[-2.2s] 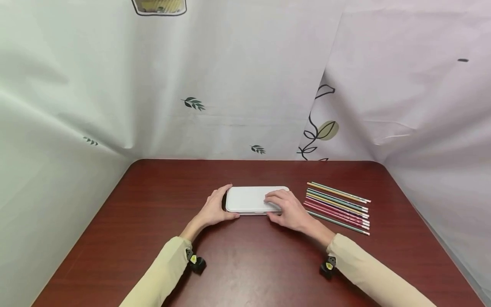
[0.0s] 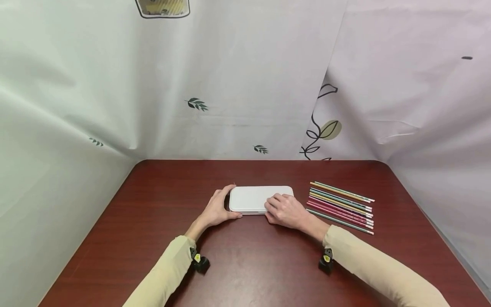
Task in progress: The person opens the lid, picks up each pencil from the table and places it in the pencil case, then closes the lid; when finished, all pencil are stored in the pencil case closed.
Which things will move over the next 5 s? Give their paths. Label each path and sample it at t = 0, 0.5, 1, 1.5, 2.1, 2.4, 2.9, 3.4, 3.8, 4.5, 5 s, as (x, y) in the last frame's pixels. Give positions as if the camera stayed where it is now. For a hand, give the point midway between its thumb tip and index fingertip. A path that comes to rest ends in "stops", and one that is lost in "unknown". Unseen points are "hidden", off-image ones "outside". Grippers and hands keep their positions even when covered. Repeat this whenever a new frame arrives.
white hinged pencil case: (262, 200) (262, 200) (261, 200) (261, 198) (262, 194) stops
right hand: (264, 210) (263, 206) (268, 201) (280, 185) (288, 171) (288, 168) (287, 164) (287, 164) (287, 164) (305, 171) (342, 208)

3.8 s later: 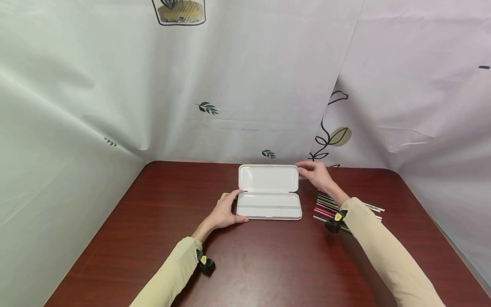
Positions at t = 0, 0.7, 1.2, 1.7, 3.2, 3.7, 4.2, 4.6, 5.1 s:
green pencil: (346, 229) (346, 229) (346, 229) (346, 229) (346, 230) (345, 230) (332, 221) (311, 211) (292, 204)
right hand: (295, 168) (313, 177) (351, 215) (366, 236) (364, 242) (364, 242) (350, 231) (329, 217) (309, 208)

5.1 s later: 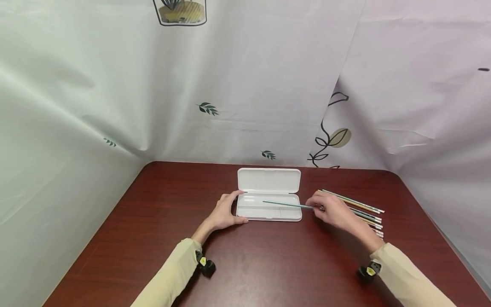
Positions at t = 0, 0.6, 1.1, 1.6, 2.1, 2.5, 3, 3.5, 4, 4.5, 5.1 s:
green pencil: (292, 205) (277, 202) (270, 203) stops
right hand: (309, 209) (293, 205) (284, 206) (282, 206) (281, 205) (303, 197) (347, 223) (365, 235) stops

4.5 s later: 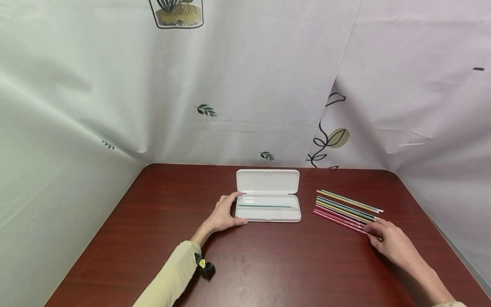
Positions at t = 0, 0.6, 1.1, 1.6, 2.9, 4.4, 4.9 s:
pink pencil: (346, 225) (346, 225) (344, 224) (327, 215) (284, 202) (268, 204) (268, 201)
right hand: (366, 237) (365, 238) (363, 236) (347, 223) (301, 206) (283, 205) (300, 200)

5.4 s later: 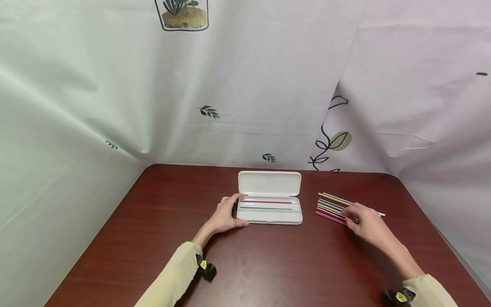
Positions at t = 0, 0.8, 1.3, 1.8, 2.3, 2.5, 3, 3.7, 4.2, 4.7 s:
pink pencil: (348, 225) (348, 225) (348, 226) (348, 225) (346, 222) (343, 219) (323, 211) (288, 205) (277, 203) (270, 204)
right hand: (344, 221) (363, 235) (364, 236) (364, 237) (362, 232) (358, 229) (340, 222) (308, 211) (295, 207) (283, 207)

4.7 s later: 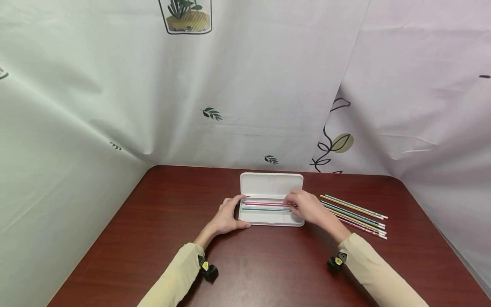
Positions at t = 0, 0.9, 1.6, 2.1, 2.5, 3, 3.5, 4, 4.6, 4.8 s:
pink pencil: (351, 224) (351, 224) (351, 224) (351, 224) (351, 224) (351, 224) (352, 224) (348, 223) (335, 216) (325, 214)
right hand: (285, 208) (288, 205) (344, 222) (365, 234) (368, 236) (367, 236) (368, 236) (364, 233) (351, 226) (343, 223)

